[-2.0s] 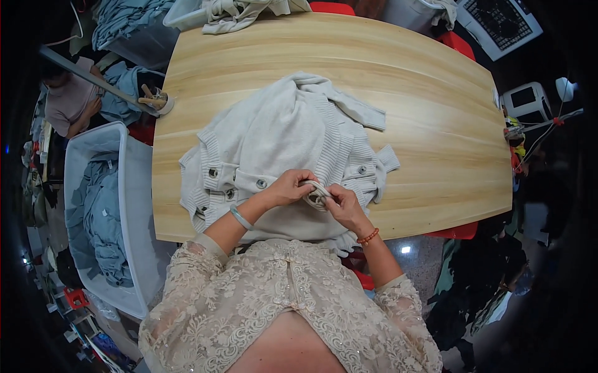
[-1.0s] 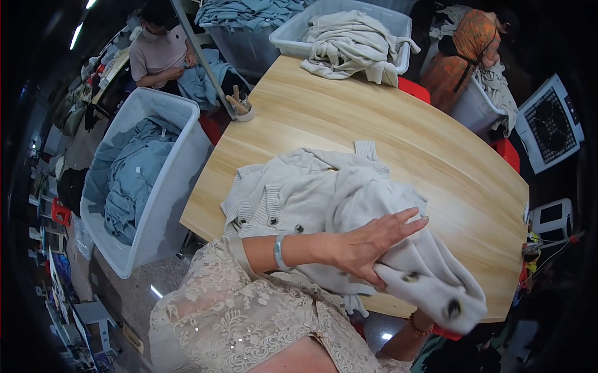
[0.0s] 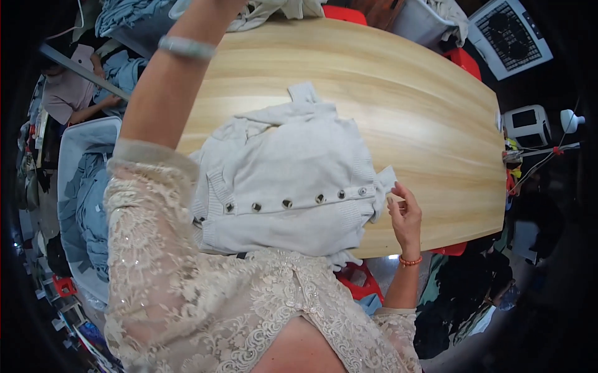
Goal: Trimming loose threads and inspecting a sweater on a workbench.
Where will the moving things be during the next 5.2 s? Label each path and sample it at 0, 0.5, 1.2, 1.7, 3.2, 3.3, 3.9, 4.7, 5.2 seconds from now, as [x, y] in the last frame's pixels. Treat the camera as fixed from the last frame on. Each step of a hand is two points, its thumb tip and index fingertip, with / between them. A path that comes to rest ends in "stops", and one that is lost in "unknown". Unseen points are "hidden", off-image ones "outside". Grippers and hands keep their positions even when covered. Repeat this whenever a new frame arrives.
cream buttoned knit cardigan: [290, 182] [284, 181] [280, 174] [286, 184] [266, 166] [266, 166] [262, 166] [264, 185] [275, 176]
left hand: outside [240, 219]/[240, 203] [202, 181]/[208, 173] [213, 235]/[211, 224] [236, 187]/[235, 183] [237, 188]/[236, 185] [242, 190]/[241, 192] [236, 202]/[239, 200] [239, 195]/[241, 188]
right hand: [389, 200]/[395, 184] [352, 198]/[350, 182] [371, 163]/[364, 153] [339, 213]/[345, 204] [243, 204]/[244, 198] [242, 204]/[244, 198] [243, 204]/[239, 192] [251, 206]/[245, 200] [258, 210]/[258, 206]

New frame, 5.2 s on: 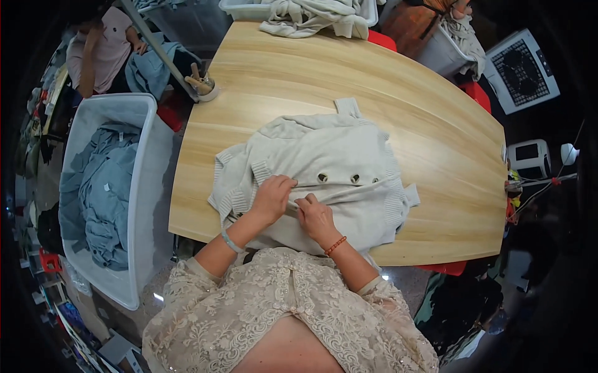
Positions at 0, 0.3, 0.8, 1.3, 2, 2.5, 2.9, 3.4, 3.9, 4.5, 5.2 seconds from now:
cream buttoned knit cardigan: [322, 177] [320, 177] [335, 175] [332, 179] [326, 168] [318, 158] [312, 161] [314, 161] [322, 177] [329, 173] [313, 167]
left hand: [284, 191]/[288, 184] [291, 185]/[291, 181] [295, 191]/[295, 191] [286, 199]/[291, 196] [323, 194]/[328, 186] [332, 188]/[330, 187] [332, 188]/[330, 187] [324, 193]/[326, 190] [305, 197]/[303, 191] [337, 194]/[338, 191] [345, 191]/[344, 191]
right hand: [300, 208]/[299, 204] [299, 206]/[300, 203] [298, 206]/[303, 194] [305, 207]/[300, 201] [330, 207]/[331, 205] [328, 199]/[333, 198] [329, 199]/[331, 189] [330, 198]/[330, 193] [326, 208]/[328, 206] [335, 215]/[338, 213] [342, 205]/[344, 196]

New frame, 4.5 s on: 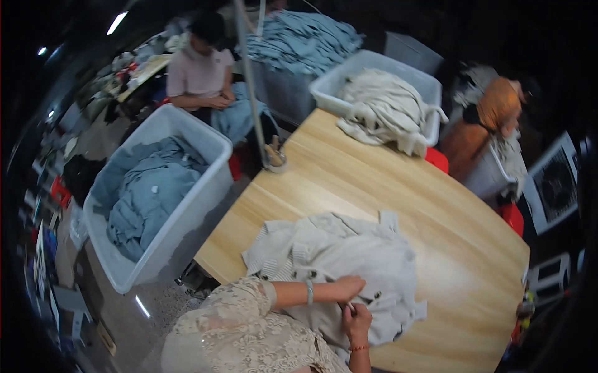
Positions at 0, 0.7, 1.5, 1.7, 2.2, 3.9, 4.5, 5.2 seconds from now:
cream buttoned knit cardigan: [355, 270] [343, 262] [347, 266] [346, 263] [336, 269] [339, 258] [333, 267] [350, 273]
left hand: [355, 290]/[356, 288] [363, 290]/[362, 290] [346, 292]/[348, 291] [348, 292]/[350, 291] [332, 296]/[332, 292] [344, 297]/[344, 294] [325, 289]/[324, 286] [358, 298]/[358, 297]
right hand: [347, 307]/[350, 306] [356, 300]/[360, 294] [351, 302]/[352, 294] [351, 300]/[352, 298] [339, 307]/[339, 307] [346, 303]/[346, 300] [350, 317]/[353, 313] [352, 317]/[357, 312]

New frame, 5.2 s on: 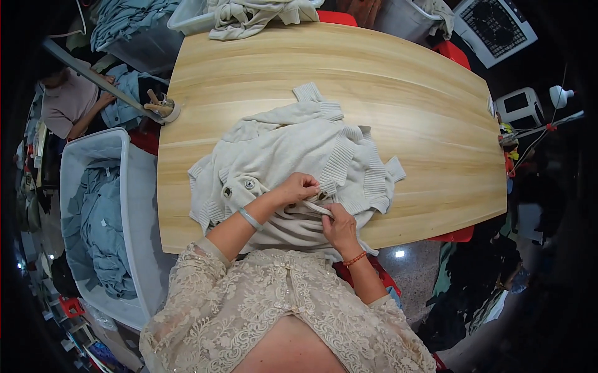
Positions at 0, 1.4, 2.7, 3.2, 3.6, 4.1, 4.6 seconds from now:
cream buttoned knit cardigan: [294, 173] [296, 151] [354, 190] [393, 221] [332, 147] outside outside
left hand: [318, 194]/[319, 193] [324, 208]/[316, 203] [381, 253]/[396, 238] [371, 259]/[388, 229] [329, 106]/[340, 90] [246, 123]/[242, 106] [240, 238]/[240, 218]
right hand: [324, 216]/[325, 209] [325, 207]/[327, 200] [372, 226]/[380, 193] [400, 217]/[403, 197] [377, 179]/[376, 173] [357, 206]/[359, 196] [313, 235]/[311, 204]

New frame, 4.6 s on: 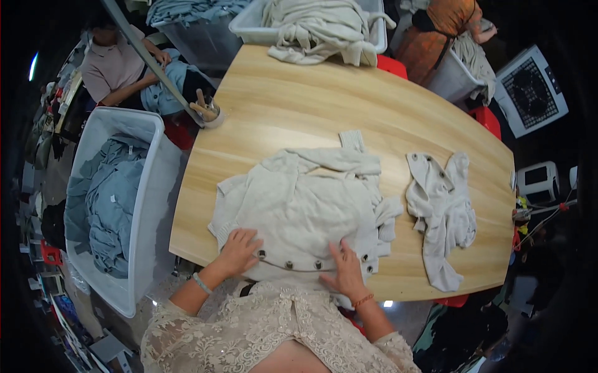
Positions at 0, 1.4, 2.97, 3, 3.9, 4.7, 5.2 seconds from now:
cream buttoned knit cardigan: [299, 219] [302, 216] [262, 227] [261, 223] [253, 213] [254, 212] [258, 210]
left hand: [255, 260]/[262, 242] [248, 261]/[251, 249] [256, 223]/[257, 215] [256, 221]/[257, 214] [262, 228]/[267, 222] [281, 221]/[279, 215] [290, 223]/[288, 221]
right hand: [326, 275]/[333, 247] [350, 279]/[354, 267] [267, 239]/[268, 233] [267, 238]/[267, 232] [268, 228]/[267, 221] [283, 235]/[289, 234] [284, 234]/[288, 227]

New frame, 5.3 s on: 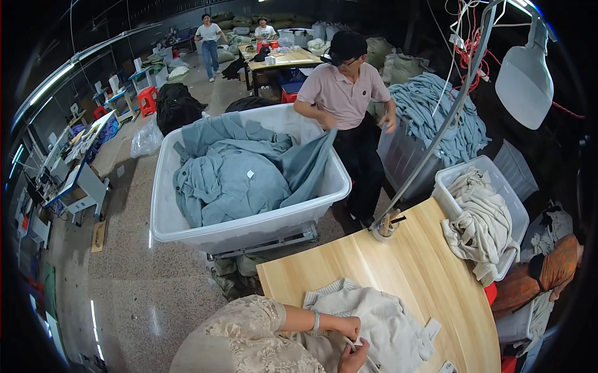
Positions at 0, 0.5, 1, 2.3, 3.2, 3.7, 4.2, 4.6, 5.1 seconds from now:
cream buttoned knit cardigan: [374, 328] [375, 331] [371, 330] [377, 335] [369, 335] [375, 342] [380, 343] [375, 343] [378, 347]
left hand: [352, 340]/[352, 338] [350, 343]/[349, 342] [345, 340]/[347, 339] [359, 355]/[357, 352] [345, 350]/[344, 347] [362, 363]/[366, 361] [359, 366]/[362, 364] [356, 361]/[359, 362] [359, 362]/[366, 361]
right hand: [350, 345]/[357, 342] [348, 346]/[352, 341] [351, 347]/[350, 344] [353, 361]/[362, 356] [353, 369]/[354, 370] outside/[359, 370] [355, 372]/[368, 367] outside/[361, 367] outside

